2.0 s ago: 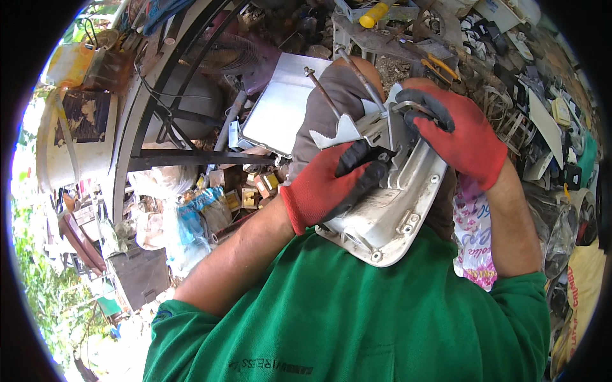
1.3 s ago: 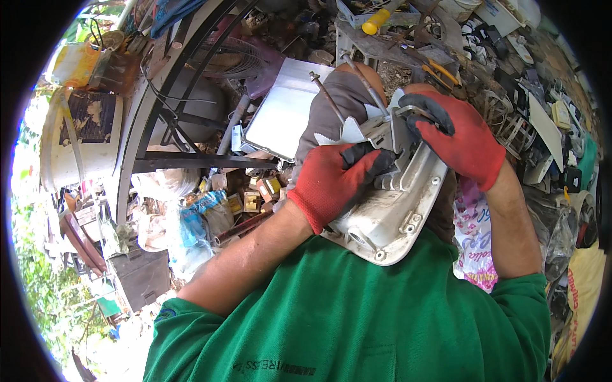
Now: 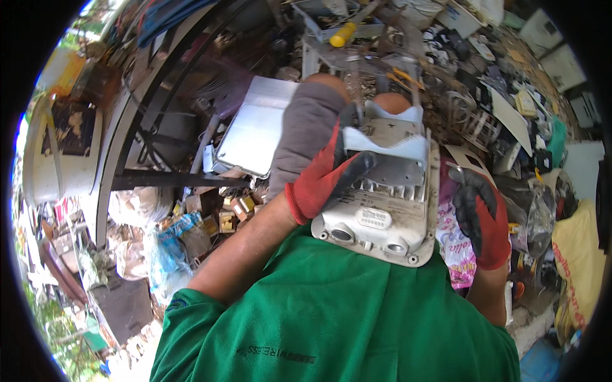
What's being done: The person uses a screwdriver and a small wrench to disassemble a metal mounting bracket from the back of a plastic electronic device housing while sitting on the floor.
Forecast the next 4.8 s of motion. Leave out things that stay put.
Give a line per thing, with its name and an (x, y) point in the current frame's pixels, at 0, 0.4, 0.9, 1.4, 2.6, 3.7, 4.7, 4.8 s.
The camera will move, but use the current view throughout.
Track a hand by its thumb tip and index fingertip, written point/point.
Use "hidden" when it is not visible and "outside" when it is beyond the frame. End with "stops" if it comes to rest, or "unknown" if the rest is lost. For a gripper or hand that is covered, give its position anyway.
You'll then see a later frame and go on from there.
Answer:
off-white device housing with metal mounting bracket: (381, 183) (420, 189) (417, 190) (421, 175) (420, 161) (416, 159) (407, 155) (405, 156)
L-shaped metal hex wrench: (457, 172) (459, 201) (451, 195) (440, 178) (440, 163) (439, 161) (427, 162) (426, 163)
left hand: (357, 160)/(348, 123) (411, 127)/(407, 107) (439, 128)/(434, 121) (429, 113)/(414, 119) (427, 111)/(419, 109) (424, 113)/(416, 104) (414, 113)/(409, 102) (410, 113)/(405, 103)
right hand: (470, 197)/(459, 172) (476, 229)/(462, 201) (461, 209)/(445, 191) (452, 190)/(434, 172) (449, 172)/(432, 167) (445, 168)/(431, 172) (432, 167)/(420, 176) (431, 170)/(418, 173)

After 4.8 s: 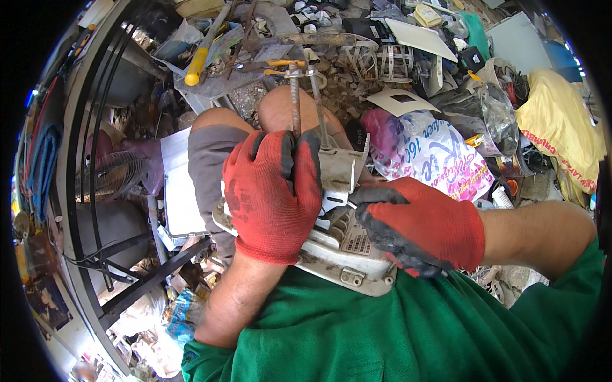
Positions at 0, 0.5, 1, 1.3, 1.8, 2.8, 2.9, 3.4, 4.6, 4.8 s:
off-white device housing with metal mounting bracket: (322, 216) (320, 217) (328, 217) (342, 216) (358, 222) (354, 229) (354, 228) (354, 225) (390, 184) (378, 184)
L-shaped metal hex wrench: (354, 206) (351, 205) (356, 197) (357, 185) (365, 182) (371, 195) (370, 195) (392, 197) (435, 179) (420, 181)
left hand: (304, 150)/(290, 141) (300, 151)/(287, 140) (303, 150)/(294, 148) (310, 136)/(300, 148) (321, 135)/(304, 155) (326, 147)/(316, 124) (326, 147)/(316, 121) (328, 161)/(311, 111) (368, 204)/(336, 117) (354, 210)/(348, 132)
right hand: (364, 218)/(350, 221) (367, 219)/(350, 218) (375, 207)/(354, 194) (381, 197)/(362, 171) (396, 189)/(387, 171) (393, 205)/(387, 186) (394, 205)/(388, 187) (432, 212)/(424, 191) (444, 199)/(474, 212) (431, 206)/(460, 209)

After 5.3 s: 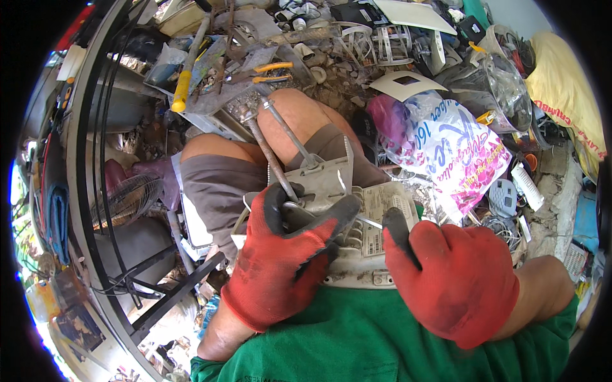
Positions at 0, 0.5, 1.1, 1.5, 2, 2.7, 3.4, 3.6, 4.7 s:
off-white device housing with metal mounting bracket: (333, 222) (334, 226) (314, 232) (298, 269) (271, 305) (283, 295) (287, 306) (282, 305) (274, 303)
L-shaped metal hex wrench: (373, 223) (374, 204) (364, 97) (297, 137) (241, 278) (239, 281) (259, 290) (257, 288) (259, 277)
left hand: (318, 256)/(338, 219) (314, 256)/(338, 223) (261, 247)/(236, 179) (205, 254)/(197, 205) (231, 320)/(231, 295) (240, 303)/(236, 278) (248, 307)/(246, 277) (246, 307)/(245, 278) (247, 298)/(234, 277)
right hand: (395, 250)/(425, 256) (425, 221)/(405, 208) (369, 161)/(352, 131) (320, 192)/(288, 166) (266, 288)/(240, 265) (272, 299)/(243, 258) (284, 321)/(268, 280) (285, 320)/(268, 284) (295, 293)/(256, 265)

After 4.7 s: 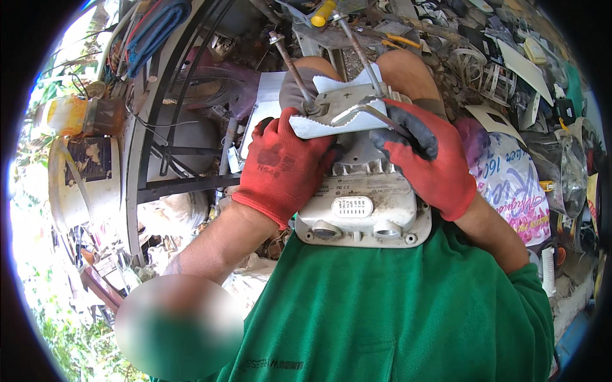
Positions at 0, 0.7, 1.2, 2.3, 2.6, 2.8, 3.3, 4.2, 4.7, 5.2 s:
off-white device housing with metal mounting bracket: (356, 160) (350, 166) (357, 160) (367, 152) (379, 145) (383, 141) (376, 142) (377, 145) (374, 148) (374, 149)
L-shaped metal hex wrench: (375, 113) (379, 109) (382, 107) (390, 105) (393, 104) (398, 104) (396, 108) (396, 104) (395, 107) (394, 111)
left hand: (322, 155)/(324, 129) (318, 161)/(324, 132) (322, 154)/(331, 131) (324, 151)/(330, 128) (319, 147)/(344, 118) (308, 149)/(341, 116) (321, 145)/(332, 121) (323, 143)/(338, 117) (312, 145)/(325, 117) (320, 148)/(328, 125)
right hand: (394, 144)/(379, 102) (389, 142)/(377, 111) (396, 139)/(384, 107) (405, 133)/(392, 103) (412, 129)/(401, 99) (416, 127)/(404, 96) (410, 126)/(399, 97) (413, 128)/(397, 98) stops

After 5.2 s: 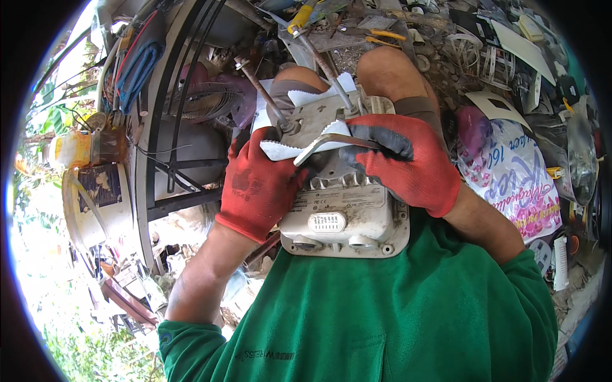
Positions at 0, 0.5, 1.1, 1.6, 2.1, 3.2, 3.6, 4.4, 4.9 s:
off-white device housing with metal mounting bracket: (337, 174) (334, 177) (335, 171) (336, 168) (338, 172) (359, 158) (364, 154) (362, 159) (363, 152)
L-shaped metal hex wrench: (344, 139) (341, 141) (343, 132) (346, 129) (350, 129) (352, 123) (353, 116) (349, 124) (352, 116)
left hand: (294, 173)/(299, 152) (289, 177)/(296, 153) (299, 174)/(304, 154) (299, 172)/(307, 151) (296, 172)/(305, 154) (304, 163)/(313, 129) (302, 163)/(324, 132) (301, 166)/(320, 131) (307, 154)/(325, 123)
right hand: (361, 157)/(344, 128) (358, 162)/(343, 133) (364, 151)/(344, 124) (363, 148)/(346, 121) (364, 151)/(345, 119) (390, 137)/(361, 104) (390, 131)/(361, 99) (389, 137)/(359, 107) (391, 130)/(361, 99)

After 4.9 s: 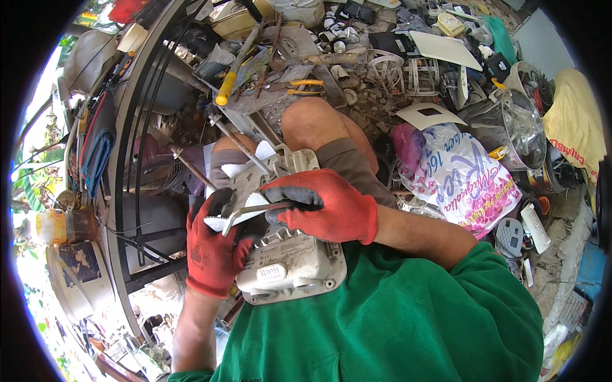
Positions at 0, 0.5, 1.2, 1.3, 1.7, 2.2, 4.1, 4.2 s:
off-white device housing with metal mounting bracket: (276, 229) (275, 234) (270, 232) (270, 233) (271, 236) (264, 240) (183, 233) (186, 232)
L-shaped metal hex wrench: (256, 208) (256, 210) (254, 207) (254, 207) (255, 207) (254, 207) (214, 175) (213, 176)
left hand: (239, 236)/(245, 211) (234, 241)/(241, 210) (227, 245)/(233, 217) (227, 241)/(234, 215) (231, 246)/(234, 219) (226, 246)/(230, 222) (202, 245)/(158, 224) (203, 243)/(160, 223)
right hand: (290, 210)/(260, 193) (287, 215)/(257, 198) (283, 216)/(255, 196) (284, 216)/(254, 196) (273, 222)/(255, 199) (273, 226)/(254, 200) (225, 199)/(218, 165) (220, 190)/(212, 161)

